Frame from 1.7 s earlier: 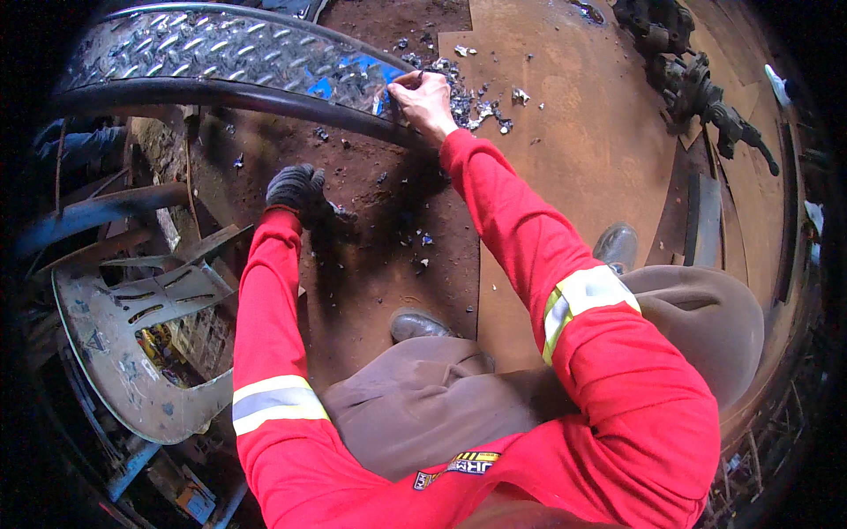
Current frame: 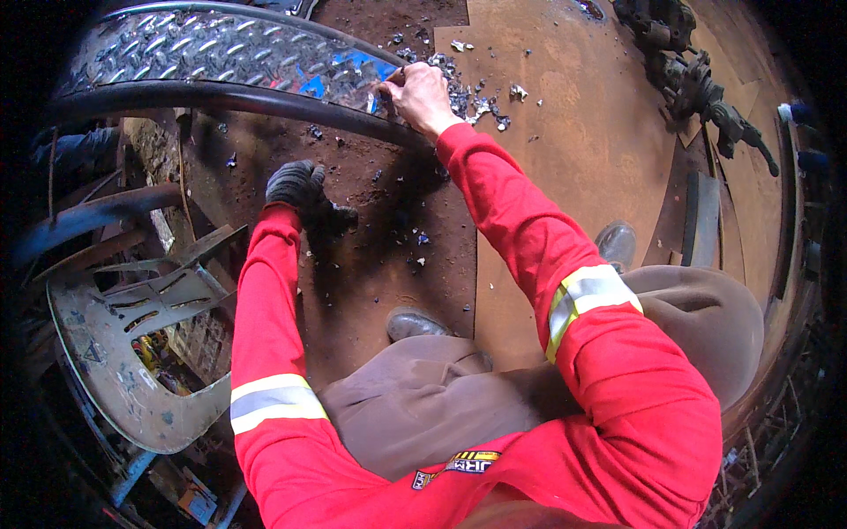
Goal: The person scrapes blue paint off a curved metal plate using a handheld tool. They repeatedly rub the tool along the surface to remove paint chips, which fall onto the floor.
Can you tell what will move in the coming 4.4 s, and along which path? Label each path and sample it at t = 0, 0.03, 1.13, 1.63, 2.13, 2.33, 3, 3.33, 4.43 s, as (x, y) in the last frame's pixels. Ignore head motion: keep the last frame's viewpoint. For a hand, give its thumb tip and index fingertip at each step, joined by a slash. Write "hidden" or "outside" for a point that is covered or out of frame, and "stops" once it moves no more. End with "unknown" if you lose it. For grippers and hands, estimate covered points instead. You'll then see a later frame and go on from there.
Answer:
right hand: (383, 86)/(391, 81) (383, 86)/(391, 81) (383, 84)/(389, 81) (367, 88)/(389, 86) (419, 70)/(431, 78) (390, 81)/(398, 78) (375, 83)/(390, 84) (388, 75)/(400, 78) (369, 75)/(373, 69)

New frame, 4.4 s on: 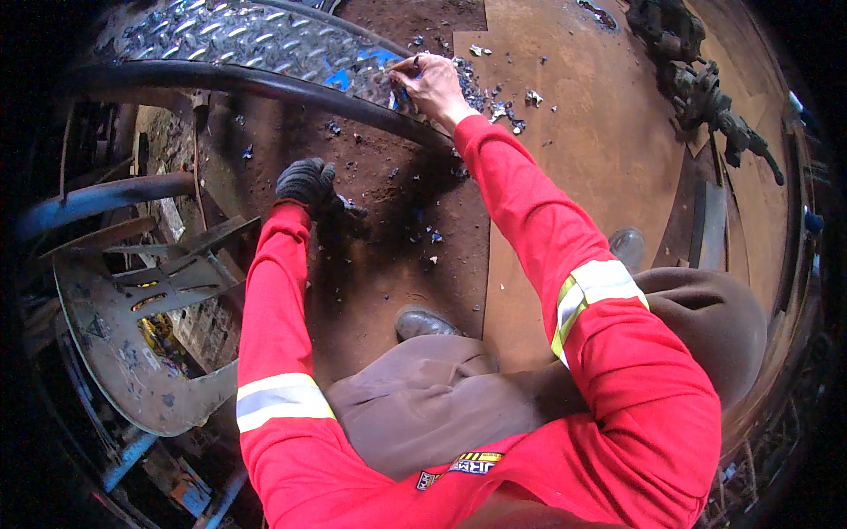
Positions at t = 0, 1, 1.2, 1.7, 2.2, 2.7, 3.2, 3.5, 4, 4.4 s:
small thin scraper blade: (408, 69) (402, 71) (394, 70) (421, 72) (392, 72) (399, 66) (397, 66) (401, 60) (387, 64) (393, 70)
left hand: (332, 167)/(319, 172) (330, 166)/(316, 170) (329, 166)/(316, 171) (328, 166)/(316, 171) (329, 167)/(316, 172) (328, 166)/(316, 172) (333, 167)/(320, 172) (330, 167)/(319, 170) (339, 154)/(330, 157) (342, 154)/(328, 157)

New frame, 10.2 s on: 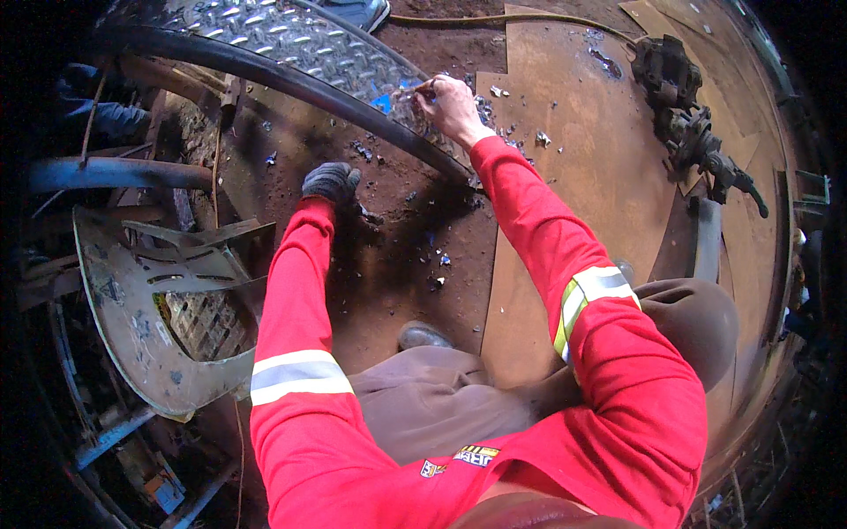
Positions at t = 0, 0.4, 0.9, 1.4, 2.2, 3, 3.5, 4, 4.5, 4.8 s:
small thin scraper blade: (418, 89) (419, 88) (434, 89) (427, 89) (443, 76) (462, 69) (434, 82) (434, 76) (434, 81) (431, 83)
right hand: (417, 97)/(425, 94) (413, 97)/(425, 93) (425, 95)/(426, 91) (418, 98)/(428, 98) (434, 81)/(438, 80) (451, 75)/(458, 76) (423, 92)/(430, 88) (434, 79)/(445, 79) (430, 92)/(428, 85) (430, 93)/(432, 88)

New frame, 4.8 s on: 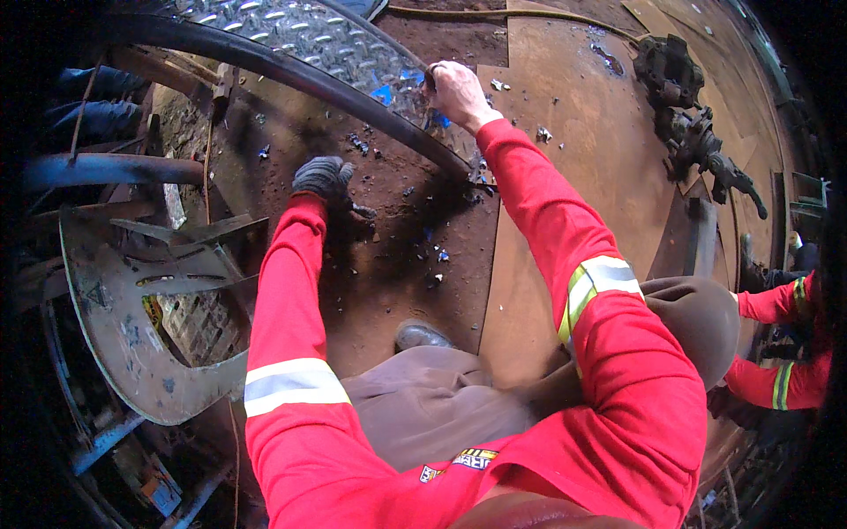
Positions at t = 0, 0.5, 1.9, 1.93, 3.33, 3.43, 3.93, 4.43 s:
small thin scraper blade: (430, 75) (433, 69) (471, 19) (459, 27) (410, 70) (424, 67) (444, 64) (429, 69)
dark-handled metal hand tool: (357, 208) (357, 210) (346, 216) (341, 220) (351, 215) (360, 208) stops
left hand: (350, 167)/(337, 170) (343, 166)/(329, 172) (332, 186)/(319, 176) (329, 188)/(316, 180) (338, 176)/(325, 175) (349, 169)/(335, 168) (349, 166)/(336, 173) (354, 165)/(340, 169)
right hand: (429, 85)/(431, 81) (428, 78)/(435, 72) (448, 26)/(462, 32) (441, 30)/(457, 36) (397, 73)/(410, 75) (413, 68)/(426, 74) (437, 60)/(444, 71) (419, 76)/(427, 76)

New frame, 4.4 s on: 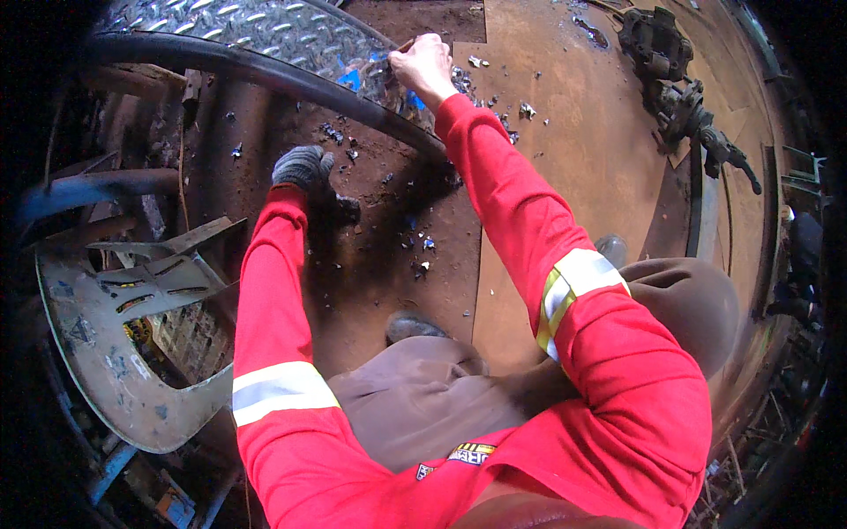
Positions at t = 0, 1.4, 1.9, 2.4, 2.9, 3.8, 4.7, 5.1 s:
small thin scraper blade: (402, 49) (383, 53) (366, 17) (400, 59) stops
dark-handled metal hand tool: (340, 201) (355, 192) (351, 189) (352, 190) (356, 192) stops
left hand: (330, 155)/(316, 160) (353, 147)/(340, 144) (350, 154)/(337, 150) (345, 155)/(340, 143) (355, 150)/(344, 147) (356, 166)/(343, 148) (349, 159)/(346, 151) (353, 167)/(352, 152)
right hand: (392, 57)/(401, 57) (386, 55)/(402, 49) (349, 1)/(352, 10) (388, 69)/(395, 65) (393, 61)/(397, 59) (389, 65)/(393, 62) (391, 67)/(392, 66) (393, 65)/(397, 61)

